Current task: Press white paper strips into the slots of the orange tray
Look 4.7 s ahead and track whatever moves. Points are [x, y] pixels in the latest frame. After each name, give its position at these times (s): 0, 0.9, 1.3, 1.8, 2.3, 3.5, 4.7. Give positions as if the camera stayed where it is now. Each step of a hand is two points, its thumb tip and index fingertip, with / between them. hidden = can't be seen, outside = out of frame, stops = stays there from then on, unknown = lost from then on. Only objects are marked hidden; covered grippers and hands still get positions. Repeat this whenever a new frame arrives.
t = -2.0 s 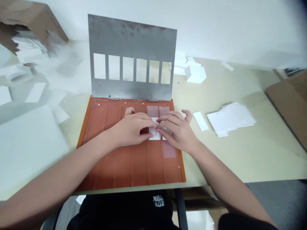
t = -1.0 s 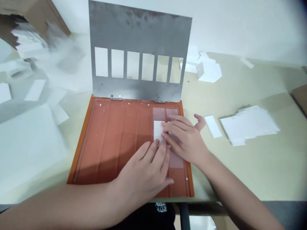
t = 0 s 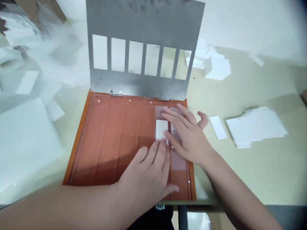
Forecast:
left hand: [179, 185]/[168, 148] [179, 181]/[168, 148] [179, 181]/[168, 150] [178, 180]/[168, 149] [178, 179]/[168, 149] [176, 182]/[167, 152] [167, 166]/[160, 151]
right hand: [168, 130]/[163, 117] [170, 133]/[160, 131] [171, 135]/[158, 135] [172, 135]/[159, 135] [171, 135]/[161, 134] [173, 141]/[161, 141] [162, 132]/[161, 120]

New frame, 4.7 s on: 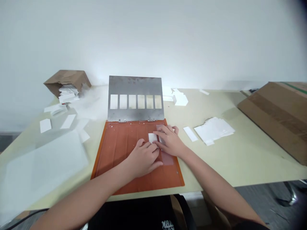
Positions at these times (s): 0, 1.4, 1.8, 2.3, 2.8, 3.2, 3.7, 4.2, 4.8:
narrow white paper strip: [190, 134] [188, 135] [202, 128] hidden hidden hidden hidden hidden hidden
left hand: [162, 162]/[156, 154] [160, 154]/[162, 152] [160, 152]/[161, 151] [162, 154]/[164, 150] [163, 158]/[166, 153] stops
right hand: [155, 140]/[153, 134] [186, 136]/[188, 123] [200, 131]/[202, 119] [168, 151]/[165, 132] [169, 149]/[165, 134] stops

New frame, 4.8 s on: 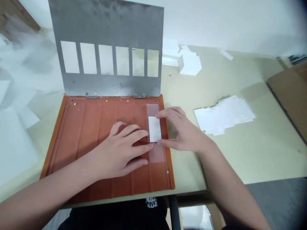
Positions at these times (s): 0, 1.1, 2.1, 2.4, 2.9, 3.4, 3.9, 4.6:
right hand: [158, 142]/[156, 120] [158, 142]/[156, 120] [161, 136]/[156, 120] [161, 139]/[155, 120] stops

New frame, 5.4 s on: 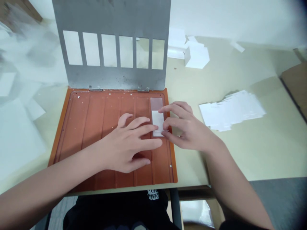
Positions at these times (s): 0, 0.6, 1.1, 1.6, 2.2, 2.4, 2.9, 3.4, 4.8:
translucent film strip: [158, 121] [158, 119] [158, 117] [157, 114] [157, 113] [157, 113] [157, 112] [157, 112] [156, 109]
left hand: [148, 157]/[156, 146] [148, 153]/[155, 142] [149, 151]/[156, 142] [149, 152]/[156, 140] [155, 160]/[161, 142] [160, 169]/[163, 139] [160, 167]/[162, 138] [160, 166]/[163, 138] [160, 164]/[162, 137]
right hand: [164, 131]/[166, 132] [162, 140]/[164, 130] [164, 132]/[162, 129] [164, 123]/[161, 126] [164, 122]/[162, 126] [164, 122]/[163, 125] [165, 121]/[165, 126] [165, 121]/[165, 125] [164, 110]/[159, 101]

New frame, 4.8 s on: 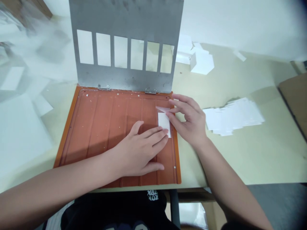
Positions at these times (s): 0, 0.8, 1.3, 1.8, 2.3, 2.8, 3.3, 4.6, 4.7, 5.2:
right hand: [171, 112]/[167, 103] [172, 124]/[166, 127] stops

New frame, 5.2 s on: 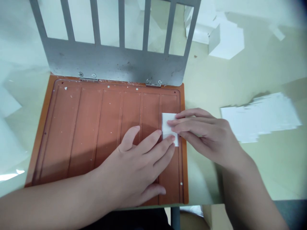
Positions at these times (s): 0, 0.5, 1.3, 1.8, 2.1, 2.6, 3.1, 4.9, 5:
white rectangular card: [170, 130] [170, 130] [170, 129] [170, 130] [169, 130] [163, 133] hidden hidden hidden
large translucent sheet: [11, 144] [11, 144] [11, 144] [11, 144] [11, 144] [11, 144] [11, 144] hidden outside
left hand: [168, 183]/[172, 148] [168, 183]/[172, 148] [169, 187]/[174, 148] [167, 190]/[175, 146] [166, 202]/[172, 146] [159, 221]/[172, 150] [110, 153]/[108, 99] unknown
right hand: [181, 130]/[172, 135] [181, 131]/[171, 136] [181, 132]/[171, 136] [182, 136]/[173, 141] [183, 133]/[177, 133] [164, 126]/[165, 116] [199, 108]/[194, 98] [182, 108]/[174, 100] [181, 108]/[175, 100]

